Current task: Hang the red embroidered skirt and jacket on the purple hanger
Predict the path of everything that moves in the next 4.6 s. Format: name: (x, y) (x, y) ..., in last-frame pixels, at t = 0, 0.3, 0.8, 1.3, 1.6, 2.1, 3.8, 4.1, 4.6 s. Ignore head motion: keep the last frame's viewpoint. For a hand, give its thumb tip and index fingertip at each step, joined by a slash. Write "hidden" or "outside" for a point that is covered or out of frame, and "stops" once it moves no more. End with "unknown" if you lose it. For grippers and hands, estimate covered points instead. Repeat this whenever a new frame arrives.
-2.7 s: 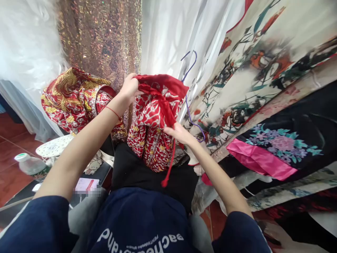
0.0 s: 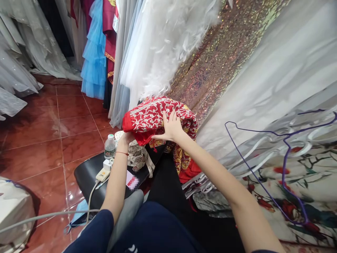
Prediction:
red embroidered skirt: (161, 121) (170, 119) (223, 118) (220, 175) (219, 184) (222, 194) (239, 197) stops
right hand: (154, 137)/(165, 111) (149, 121)/(151, 106) (303, 91)/(274, 89) unknown

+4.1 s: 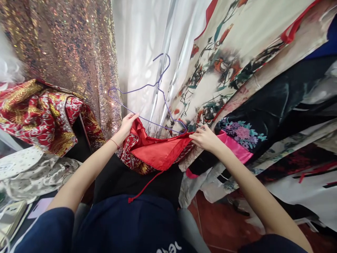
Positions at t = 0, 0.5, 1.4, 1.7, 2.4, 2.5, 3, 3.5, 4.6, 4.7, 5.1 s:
red embroidered skirt: (155, 153) (155, 152) (156, 141) (154, 143) (146, 141) (145, 140) (146, 139) (149, 137) stops
purple wire hanger: (153, 100) (153, 100) (154, 98) (155, 99) (154, 98) (153, 98) (153, 98) (157, 98) (162, 97) stops
left hand: (140, 115)/(136, 117) (139, 119)/(136, 120) (142, 121)/(138, 123) (136, 117)/(132, 117) (111, 106)/(106, 109) (108, 98)/(104, 101) (110, 90)/(108, 89) (125, 86)/(122, 92) unknown
right hand: (191, 139)/(191, 140) (190, 133)/(189, 134) (165, 100)/(158, 97) (164, 100)/(164, 94) (166, 100)/(165, 103) (166, 101)/(165, 102) (167, 101)/(168, 102) (170, 104)/(169, 100) (139, 102)/(143, 105) (135, 100)/(141, 102) (132, 108)/(133, 100)

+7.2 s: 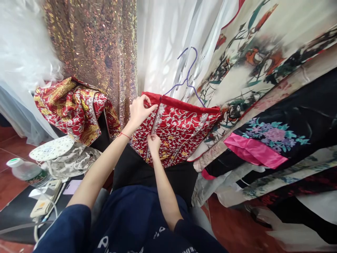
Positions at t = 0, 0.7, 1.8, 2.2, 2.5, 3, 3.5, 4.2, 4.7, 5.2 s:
red embroidered skirt: (172, 129) (173, 128) (174, 130) (170, 127) (170, 121) (170, 113) (168, 114) (172, 108) (174, 118) (173, 114)
left hand: (154, 106)/(149, 105) (145, 143)/(146, 142) (148, 138)/(148, 140) (147, 122)/(145, 122) (154, 88)/(149, 86) (146, 82)/(143, 85) (160, 87)/(149, 94) (146, 88)/(141, 84) (138, 120)/(134, 121) (140, 118)/(129, 113)
right hand: (149, 135)/(147, 138) (146, 137)/(147, 141) (152, 100)/(150, 104) (165, 106)/(163, 109) (206, 111)/(207, 109) (216, 111)/(219, 115) (204, 102)/(206, 103) (159, 122)/(157, 115) (145, 109)/(145, 110) (155, 113)/(153, 118)

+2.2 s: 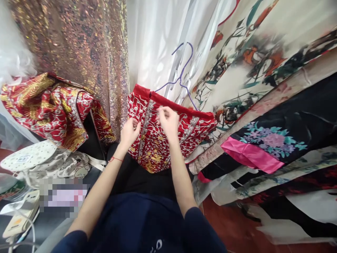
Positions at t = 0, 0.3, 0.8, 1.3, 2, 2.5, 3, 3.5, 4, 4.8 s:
red embroidered skirt: (164, 130) (164, 125) (164, 116) (162, 116) (166, 110) (168, 120) (167, 116) (168, 117) (168, 118) (170, 122)
left hand: (139, 124)/(138, 124) (146, 88)/(141, 85) (137, 81)/(134, 84) (153, 86)/(141, 94) (138, 88)/(132, 83) (130, 122)/(125, 123) (131, 121)/(119, 115) (142, 121)/(143, 122) (141, 122)/(141, 122) (144, 121)/(142, 121)
right hand: (159, 108)/(157, 111) (203, 114)/(204, 111) (213, 114)/(216, 118) (200, 104)/(203, 104) (152, 125)/(150, 118) (137, 110)/(138, 111) (148, 116)/(146, 121) (148, 121)/(143, 128) (149, 126)/(145, 121) (146, 131)/(142, 132)

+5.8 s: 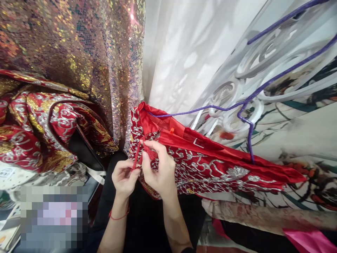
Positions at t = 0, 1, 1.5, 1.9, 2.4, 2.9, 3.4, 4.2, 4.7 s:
red embroidered skirt: (197, 162) (200, 163) (200, 162) (196, 162) (198, 161) (200, 163) (203, 164) (207, 167) (195, 169)
left hand: (138, 169)/(134, 167) (141, 161)/(140, 157) (146, 165)/(143, 154) (147, 167)/(148, 167) (142, 146)/(141, 145) (147, 129)/(148, 130) (164, 130)/(164, 125) (157, 121)/(154, 122) (137, 128)/(138, 128)
right hand: (145, 154)/(144, 144) (147, 163)/(148, 152) (153, 163)/(150, 170) (151, 164)/(146, 162) (181, 160)/(175, 158) (185, 153)/(183, 146) (164, 130)/(163, 131) (186, 130)/(179, 132) (181, 143)/(177, 143)

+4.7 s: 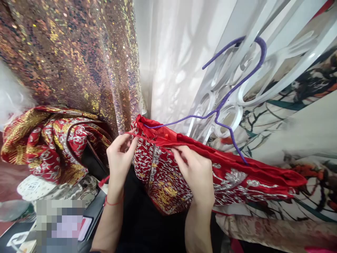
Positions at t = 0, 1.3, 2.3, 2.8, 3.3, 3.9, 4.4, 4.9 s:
red embroidered skirt: (190, 176) (197, 176) (196, 174) (197, 175) (197, 173) (198, 170) (195, 171) (188, 165)
left hand: (135, 140)/(136, 140) (147, 145)/(147, 146) (135, 135)/(135, 134) (156, 142)/(156, 140) (155, 134)/(157, 140) (151, 134)/(150, 142) (140, 124)/(140, 118) (129, 115)/(131, 119)
right hand: (174, 151)/(171, 152) (167, 150)/(160, 146) (180, 151)/(177, 152) (178, 144)/(178, 144) (178, 144)/(174, 143) (181, 146)/(180, 148) (267, 183)/(310, 169) (268, 159)/(268, 162)

